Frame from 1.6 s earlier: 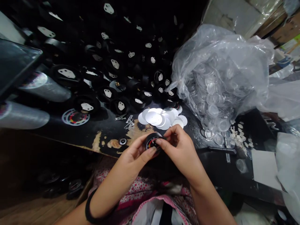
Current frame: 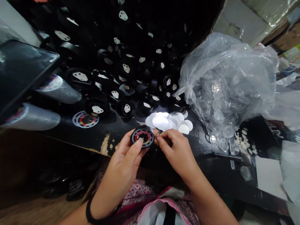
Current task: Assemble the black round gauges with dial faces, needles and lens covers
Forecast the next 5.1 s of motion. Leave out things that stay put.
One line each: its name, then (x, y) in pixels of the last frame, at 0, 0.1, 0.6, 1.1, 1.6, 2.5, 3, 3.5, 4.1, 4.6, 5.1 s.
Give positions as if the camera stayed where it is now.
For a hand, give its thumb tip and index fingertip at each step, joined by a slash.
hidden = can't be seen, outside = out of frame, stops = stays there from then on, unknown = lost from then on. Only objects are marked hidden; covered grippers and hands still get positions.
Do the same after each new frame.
black round gauge housing: (142, 137) (143, 138) (159, 137) (152, 142) (163, 139) (164, 148) (162, 149) (162, 142) (180, 150) (179, 150) (176, 151)
thin black hand tool: (227, 156) (227, 156) (227, 156) (227, 156) (227, 156) (227, 156) (227, 156) (227, 156) (221, 155) hidden hidden
small white gauge needle: hidden hidden (161, 142) (168, 142) (166, 144) (167, 155) (164, 147) (161, 142) (180, 149) hidden hidden
left hand: (143, 135)/(146, 130) (141, 137)/(145, 130) (159, 139)/(158, 129) (153, 140)/(157, 134) (163, 142)/(162, 131) (165, 156)/(164, 143) (161, 155)/(163, 142) (168, 144)/(167, 137) (175, 145)/(183, 147) (181, 144)/(184, 145) (175, 146)/(175, 141)
right hand: (157, 137)/(157, 141) (159, 138)/(161, 143) (166, 142)/(165, 146) (170, 142)/(170, 146) (169, 145)/(168, 149) (172, 154)/(174, 161) (171, 154)/(171, 163) (210, 150)/(209, 158) (231, 154)/(235, 157) (197, 145)/(191, 152) (197, 149)/(191, 156)

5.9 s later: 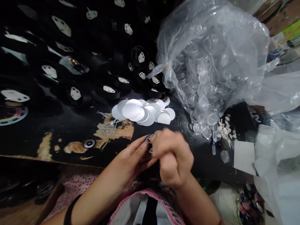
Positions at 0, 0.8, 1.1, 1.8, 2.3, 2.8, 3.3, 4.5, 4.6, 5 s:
black round gauge housing: (150, 143) (154, 142) (149, 137) (148, 137) (141, 146) (140, 142) (138, 131) (147, 150) (146, 152) hidden
thin black hand tool: hidden (219, 140) (214, 142) (208, 143) stops
small white gauge needle: hidden (154, 141) (148, 137) (144, 141) (140, 145) (140, 144) hidden hidden hidden hidden
left hand: (153, 141)/(155, 137) (146, 138)/(154, 138) (144, 131)/(147, 126) (145, 136)/(147, 132) (148, 141)/(145, 132) (142, 138)/(142, 128) (131, 123)/(140, 122) (150, 155)/(153, 134) (152, 155)/(155, 137) unknown
right hand: (158, 151)/(155, 162) (227, 135)/(221, 135) (222, 139)/(218, 133) (150, 136)/(149, 140) (192, 89)/(195, 81) (192, 82)/(192, 80) (135, 146)/(135, 128) (160, 131)/(153, 144) (158, 130)/(152, 147) (135, 134)/(130, 147)

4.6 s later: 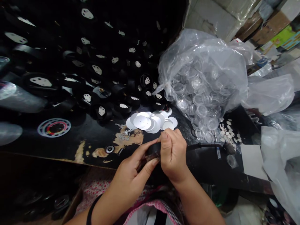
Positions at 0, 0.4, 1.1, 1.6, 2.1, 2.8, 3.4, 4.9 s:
black round gauge housing: hidden hidden (125, 144) (115, 144) (129, 142) (143, 145) (141, 150) (127, 137)
printed round dial face: hidden hidden hidden (140, 121) (147, 139) (145, 148) (140, 152) (127, 136)
right hand: (162, 133)/(158, 148) (146, 137)/(142, 148) (125, 151)/(132, 146) (138, 123)/(141, 114) (150, 138)/(148, 136) (149, 140)/(147, 139) (145, 148)/(147, 143) (138, 144)/(138, 148)

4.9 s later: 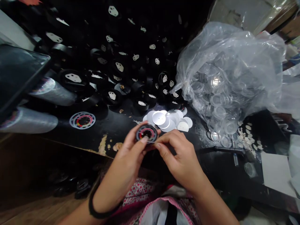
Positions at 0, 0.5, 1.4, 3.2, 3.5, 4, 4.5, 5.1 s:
black round gauge housing: (147, 135) (157, 139) (161, 142) (170, 143) (170, 143) (163, 138) (167, 140) (167, 140)
thin black hand tool: (228, 150) (228, 150) (230, 150) (236, 154) (232, 153) stops
printed round dial face: (147, 134) (158, 141) (161, 142) (170, 143) (170, 145) (168, 143) (167, 141) (167, 140)
clear plastic lens cover: hidden hidden hidden hidden hidden hidden (211, 105) (206, 113)
small white gauge needle: (154, 144) (159, 142) (161, 142) (170, 144) (169, 143) (168, 142) (166, 141) (167, 139)
left hand: (147, 134)/(146, 124) (160, 142)/(158, 132) (160, 141)/(162, 136) (167, 138)/(169, 133) (169, 142)/(169, 134) (162, 138)/(161, 130) (162, 134)/(164, 130) (160, 132)/(167, 131)
right hand: (158, 143)/(157, 147) (164, 142)/(164, 148) (234, 142)/(227, 144) (243, 153)/(235, 150) (174, 146)/(172, 146) (171, 136)/(171, 138) (207, 104)/(206, 101) (213, 111)/(209, 106)

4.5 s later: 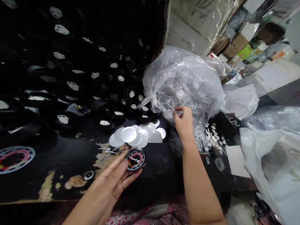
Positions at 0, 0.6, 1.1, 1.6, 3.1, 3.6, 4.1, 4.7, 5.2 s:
black round gauge housing: (135, 159) (136, 158) (143, 149) (148, 155) hidden hidden hidden hidden hidden
black round gauge housing: (105, 122) (105, 122) (105, 122) (105, 122) (105, 122) (96, 126) (113, 161) (105, 172) (87, 166)
clear plastic lens cover: (179, 114) (174, 122) (143, 148) (149, 154) hidden hidden hidden hidden hidden
left hand: (128, 155)/(133, 148) (126, 153)/(136, 148) (136, 141)/(144, 138) (153, 153)/(153, 139) unknown
right hand: (176, 113)/(175, 111) (178, 121)/(176, 116) (150, 145)/(139, 140) (154, 133)/(151, 146) (174, 117)/(178, 106) (145, 141)/(141, 138) (115, 161)/(126, 173) (114, 166)/(119, 167) (131, 137)/(130, 135)

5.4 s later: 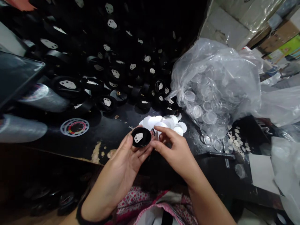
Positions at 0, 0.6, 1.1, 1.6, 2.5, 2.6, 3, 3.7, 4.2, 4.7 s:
black round gauge housing: (141, 137) (156, 142) (149, 139) (158, 145) (118, 147) (127, 141) (129, 140) (152, 145) (154, 147) (155, 150)
printed round dial face: (156, 134) (162, 145) (174, 131) (160, 148) (119, 147) (128, 140) (129, 140) (153, 147) (155, 150) (153, 152)
small white gauge needle: hidden hidden hidden hidden hidden hidden (150, 144) (154, 150) (155, 152) hidden
left hand: (133, 131)/(144, 128) (150, 140)/(155, 133) (143, 136)/(151, 133) (153, 146)/(157, 136) (120, 142)/(126, 137) (125, 139)/(130, 133) (132, 138)/(135, 129) (155, 147)/(154, 137) (156, 152)/(155, 143) (155, 151)/(152, 144)
right hand: (152, 141)/(152, 129) (165, 140)/(165, 141) (179, 126)/(176, 125) (161, 141)/(164, 143) (147, 133)/(147, 135) (145, 136)/(146, 139) (152, 144)/(152, 148) (159, 149)/(159, 156) (161, 151)/(162, 158) (158, 157)/(167, 170)

